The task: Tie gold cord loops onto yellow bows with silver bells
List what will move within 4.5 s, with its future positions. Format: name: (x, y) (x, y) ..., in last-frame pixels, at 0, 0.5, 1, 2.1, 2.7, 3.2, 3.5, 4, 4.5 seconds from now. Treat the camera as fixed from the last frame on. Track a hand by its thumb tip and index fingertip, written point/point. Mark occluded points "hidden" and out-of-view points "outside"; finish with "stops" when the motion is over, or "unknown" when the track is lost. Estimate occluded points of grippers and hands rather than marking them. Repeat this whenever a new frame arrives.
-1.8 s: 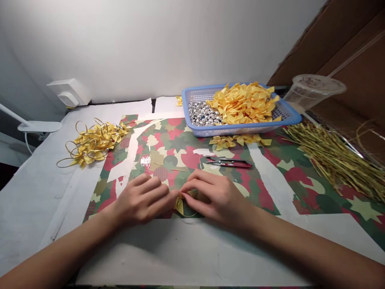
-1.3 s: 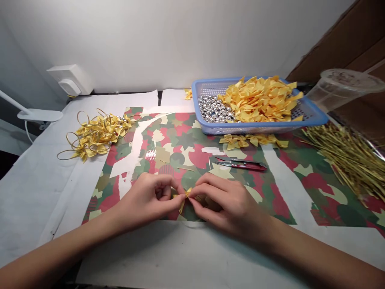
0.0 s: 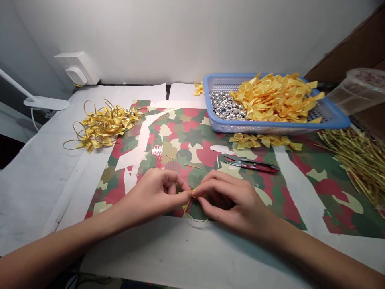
right hand: (202, 197)/(194, 199) (200, 197)/(196, 201) (199, 196)/(195, 199) (197, 191)/(197, 198) (197, 193)/(197, 200) (198, 193)/(198, 200) (200, 195)/(197, 200) stops

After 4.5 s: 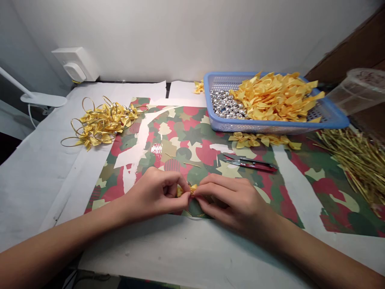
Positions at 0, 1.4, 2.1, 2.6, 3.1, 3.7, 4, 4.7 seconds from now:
left hand: (184, 194)/(185, 200) (183, 193)/(184, 197) (180, 190)/(181, 194) (182, 190)/(180, 195) (181, 183)/(181, 186) (181, 183)/(180, 188) (179, 183)/(178, 188) (179, 182)/(174, 188)
right hand: (201, 193)/(195, 199) (198, 192)/(195, 197) (202, 190)/(197, 194) (204, 195)/(195, 192) (200, 191)/(191, 186) stops

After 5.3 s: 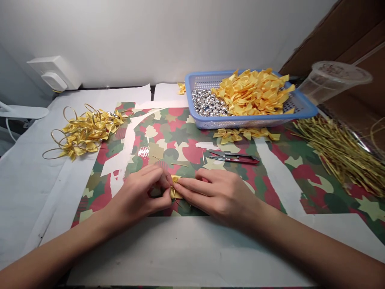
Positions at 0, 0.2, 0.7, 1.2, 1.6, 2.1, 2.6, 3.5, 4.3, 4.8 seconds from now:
yellow bow with gold cord loop and silver bell: (175, 187) (175, 187) (175, 187) (174, 185) (174, 185) (172, 184) (172, 183) (172, 185) (162, 192) (174, 186)
left hand: (164, 188)/(164, 194) (163, 187)/(162, 193) (160, 188)/(159, 196) (163, 181)/(164, 188) (165, 181)/(166, 187) (169, 184)/(173, 190) (169, 182)/(170, 187) (170, 184)/(169, 190) (172, 192)/(172, 192) (170, 190)/(176, 186)
right hand: (188, 188)/(177, 187) (188, 188)/(177, 186) (188, 189)/(180, 188) (186, 185)/(183, 187) (183, 189)/(178, 181) (183, 185)/(178, 188) (183, 185)/(179, 188) (187, 187)/(185, 198) (183, 182)/(183, 193) (211, 159)/(212, 155)

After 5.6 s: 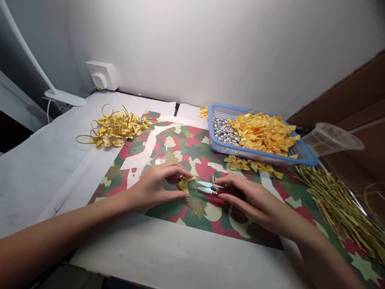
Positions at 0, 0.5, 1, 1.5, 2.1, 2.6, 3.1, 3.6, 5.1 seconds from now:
red and black thread snips: (218, 189) (213, 195) (214, 193) (210, 194) (209, 194) (209, 194) (209, 193) (209, 194) (218, 187)
left hand: (188, 194)/(193, 179) (189, 195)/(193, 183) (187, 190)/(193, 185) (186, 189)/(194, 187) (186, 189)/(195, 185) (186, 188)/(195, 186) (185, 188)/(194, 186) (185, 187)/(195, 186) (171, 164)/(177, 163)
right hand: (221, 193)/(213, 190) (217, 195)/(206, 192) (210, 194)/(205, 191) (206, 197)/(200, 191) (204, 195)/(199, 191) (203, 193)/(199, 191) (205, 193)/(200, 192) (205, 193)/(200, 192) (217, 188)/(210, 181)

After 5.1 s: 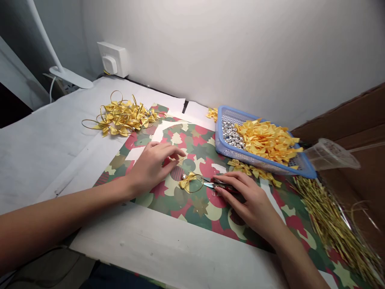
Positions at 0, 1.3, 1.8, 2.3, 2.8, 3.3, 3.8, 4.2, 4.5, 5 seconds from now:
yellow bow with gold cord loop and silver bell: (188, 181) (193, 183) (192, 183) (195, 182) (193, 186) (195, 186) (200, 194) (204, 201) (197, 179) (158, 112)
red and black thread snips: (221, 187) (237, 185) stops
left hand: (177, 159)/(184, 158) (184, 185)/(184, 181) (180, 183)/(184, 182) (183, 182)/(188, 184) (189, 186)/(192, 181) (189, 188)/(191, 182) (200, 185)/(200, 186) (198, 204)/(199, 184) (196, 183)/(184, 172) (160, 122)/(150, 119)
right hand: (220, 188)/(214, 180) (207, 186)/(200, 187) (209, 185)/(204, 189) (206, 186)/(203, 190) (205, 192)/(203, 193) (208, 192)/(204, 187) (214, 193)/(211, 195) (208, 192)/(204, 194) (223, 184)/(225, 172) (210, 190)/(211, 185)

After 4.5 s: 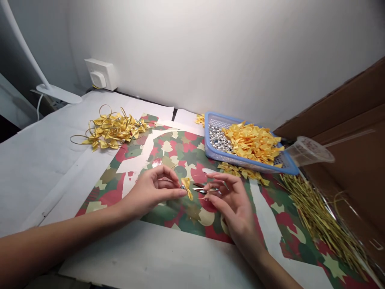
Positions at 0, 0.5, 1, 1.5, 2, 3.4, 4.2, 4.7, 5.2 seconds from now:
yellow bow with gold cord loop and silver bell: (188, 188) (146, 126) hidden hidden hidden hidden hidden hidden hidden
red and black thread snips: (212, 189) (212, 189) (212, 189) (213, 189) (219, 181) (233, 180) (237, 182) (244, 177) (245, 174)
left hand: (186, 192)/(175, 182) (148, 137)/(138, 134) (104, 113)/(105, 111) (143, 136)/(147, 134) (173, 208)/(187, 200) (178, 158)/(168, 163) (181, 106)/(180, 109) (226, 180)/(216, 168) (217, 168)/(211, 163)
right hand: (212, 191)/(213, 179) (201, 198)/(201, 192) (205, 195)/(202, 194) (215, 180)/(213, 181) (214, 182)/(217, 181) (236, 178)/(235, 182) (240, 179)/(239, 183) (247, 175)/(242, 175) (243, 167)/(243, 170)

